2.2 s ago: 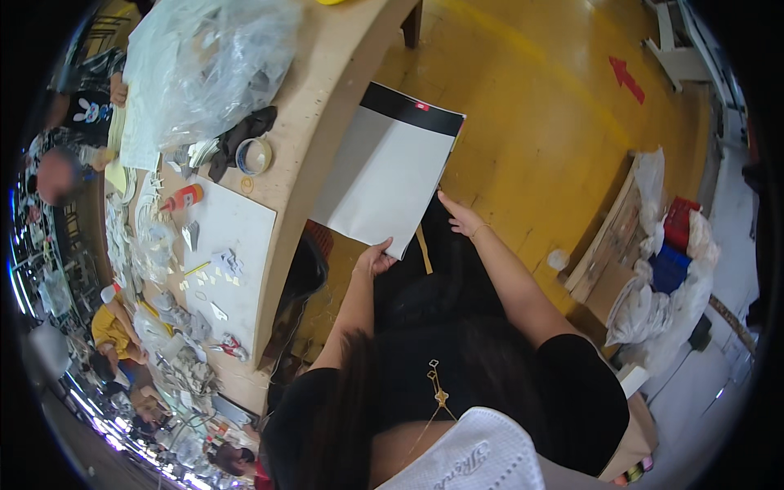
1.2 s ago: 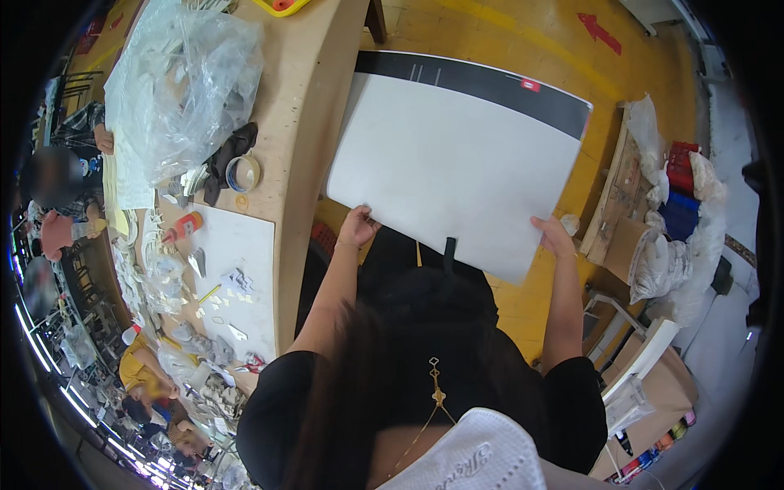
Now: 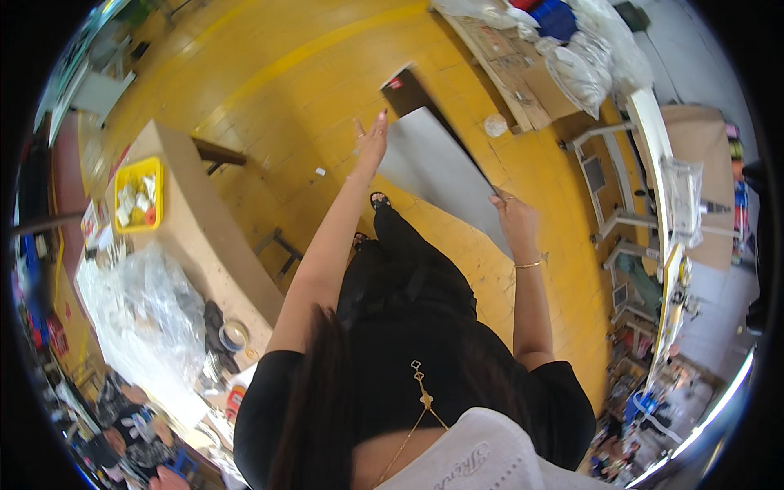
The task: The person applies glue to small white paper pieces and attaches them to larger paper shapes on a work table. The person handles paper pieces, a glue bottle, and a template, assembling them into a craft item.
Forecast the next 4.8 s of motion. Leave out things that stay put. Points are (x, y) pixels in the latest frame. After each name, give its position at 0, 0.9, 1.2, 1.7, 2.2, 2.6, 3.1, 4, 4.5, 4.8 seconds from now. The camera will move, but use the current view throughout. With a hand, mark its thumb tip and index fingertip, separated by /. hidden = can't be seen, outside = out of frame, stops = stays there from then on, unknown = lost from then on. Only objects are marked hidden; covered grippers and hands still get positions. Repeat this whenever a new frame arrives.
large black, red and white printed sheet: (441, 165) (474, 156) (509, 122) (463, 71) (450, 23) outside (530, 13) (526, 37) (533, 18) (524, 12)
clear plastic bag of white pieces: (472, 9) (472, 9) (472, 9) (472, 9) (472, 9) (472, 9) (472, 9) (465, 18) (482, 7) outside
left hand: (384, 116)/(383, 112) (371, 143)/(369, 123) (424, 97)/(417, 85) (446, 21)/(449, 35) outside outside outside (465, 24)/(464, 16) outside outside
right hand: (490, 195)/(495, 186) (575, 156)/(575, 153) (600, 136)/(601, 133) (555, 79)/(544, 64) (519, 18)/(516, 11) (540, 4)/outside (564, 21)/(566, 28) (549, 50)/(552, 61) (558, 34)/(557, 38) (556, 31)/(556, 34)

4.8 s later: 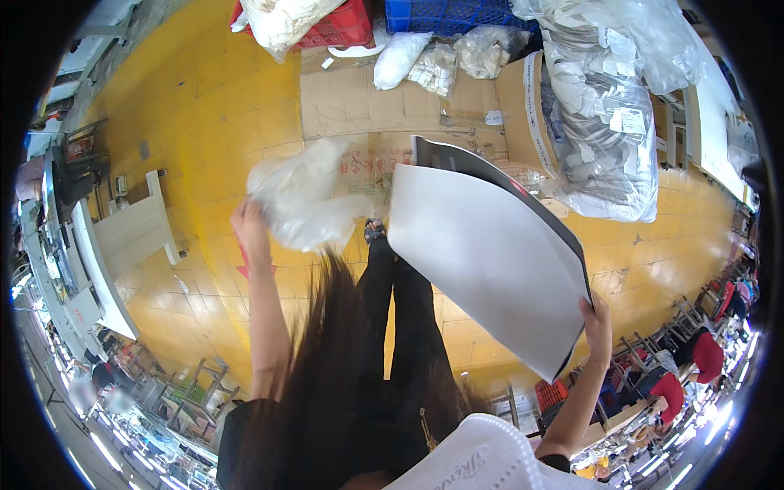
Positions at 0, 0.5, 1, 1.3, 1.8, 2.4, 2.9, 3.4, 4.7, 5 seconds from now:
large black, red and white printed sheet: (490, 245) (388, 165) (426, 154) (413, 149) (413, 149) (413, 149) hidden hidden hidden hidden
clear plastic bag of white pieces: (306, 196) (287, 224) (398, 170) (422, 143) (422, 143) hidden hidden hidden hidden hidden
left hand: (253, 202)/(258, 195) (245, 238)/(252, 235) (385, 160)/(383, 161) (447, 189)/(442, 149) (385, 316)/(406, 289) (506, 380)/(518, 371) (543, 302)/(539, 297) (601, 377)/(602, 369) (586, 417)/(585, 412) (592, 436)/(592, 433)
right hand: (581, 301)/(580, 288) (477, 172)/(484, 165) (497, 161)/(502, 152) (467, 236)/(468, 232) (431, 328)/(432, 320) (374, 380)/(369, 377) (501, 400)/(499, 395) (521, 421)/(519, 417) (565, 448)/(564, 446) (565, 447)/(564, 444)

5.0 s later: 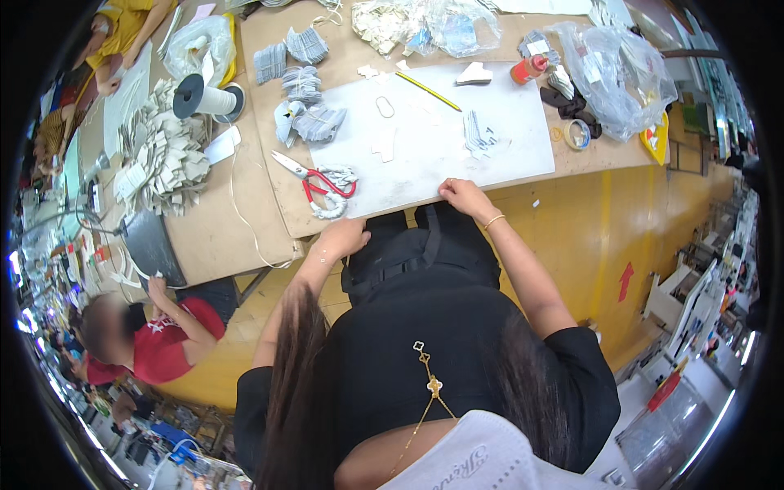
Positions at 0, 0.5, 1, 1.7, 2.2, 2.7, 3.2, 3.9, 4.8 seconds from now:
white T-shaped template piece: (383, 145) (383, 145) (383, 145) (387, 124) (388, 127) (388, 108) (406, 105) (402, 97) (404, 94)
loose fanned stack of gray pieces: (479, 135) (478, 137) (479, 135) (477, 107) stops
cluster of small cream paper pieces: hidden hidden (460, 153) (460, 153) (460, 153) (463, 129) (435, 119) (455, 108) (455, 108)
left hand: (366, 237)/(359, 232) (361, 220)/(356, 195) (378, 187)/(363, 155) (386, 152)/(383, 107) (404, 160)/(384, 118) (405, 131)/(390, 87) (407, 132)/(397, 99) (399, 119)/(389, 92) (407, 152)/(402, 115)
right hand: (442, 190)/(444, 190) (487, 151)/(499, 147) (482, 166)/(496, 124) (475, 134)/(491, 104) (454, 166)/(459, 132) (461, 147)/(463, 133) (437, 136)/(438, 128) (417, 132)/(416, 126) (548, 51)/(552, 48)

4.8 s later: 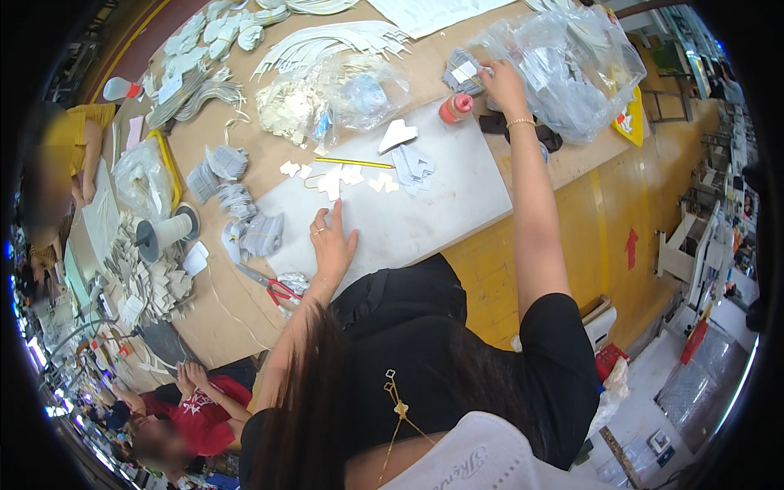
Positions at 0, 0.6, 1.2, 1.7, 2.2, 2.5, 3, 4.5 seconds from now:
banded gray bundle with white label: (464, 72) (464, 53) (466, 113) (377, 247) (377, 254) (377, 249) (373, 242) (528, 198)
small gray and white banded bundle: (501, 101) (501, 101) (501, 101) (501, 101) (492, 98) (503, 82) (476, 140) (457, 154)
left hand: (353, 233)/(337, 201) (344, 231)/(319, 202) (375, 221)/(338, 186) (362, 238)/(371, 220) (368, 246)/(376, 238) (368, 244)/(368, 233) (365, 241)/(363, 229) (414, 249)/(419, 228)
right hand: (479, 70)/(484, 61) (475, 63)/(479, 48) (467, 135)/(472, 98) (392, 227)/(398, 212) (497, 102)/(489, 80) (494, 87)/(505, 65) (466, 147)/(482, 121) (523, 196)/(529, 178)

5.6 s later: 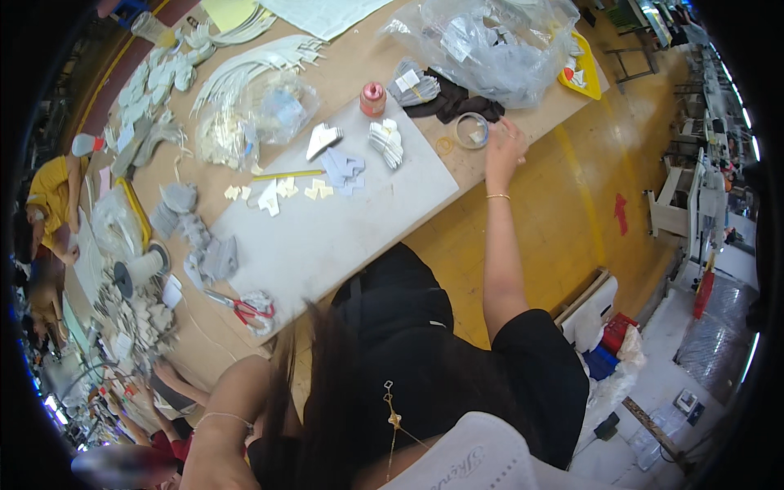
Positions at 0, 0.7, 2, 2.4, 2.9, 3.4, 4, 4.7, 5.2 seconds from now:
wooden stool with metal legs: hidden (379, 268) hidden hidden (386, 284) (384, 290) hidden hidden hidden
right hand: (488, 129)/(503, 120) (414, 319)/(426, 318) (452, 159)/(445, 158) (429, 199)/(424, 199) (401, 303)/(399, 314) (429, 246)/(430, 246) (413, 183)/(432, 181) (401, 184)/(422, 180) (392, 201)/(407, 188)

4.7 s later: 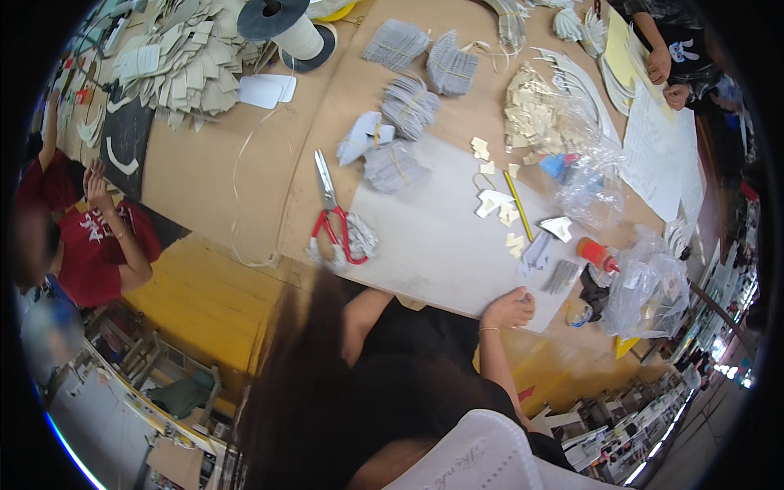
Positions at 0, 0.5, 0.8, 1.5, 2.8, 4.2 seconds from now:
white T-shaped template piece: (491, 202) (491, 202) (491, 202) (491, 202) (472, 224) (521, 247)
right hand: (523, 288)/(529, 298) (510, 291)/(520, 292) (506, 290)/(517, 289) (499, 292)/(510, 287) (498, 272)/(506, 261) (531, 250)/(534, 240)

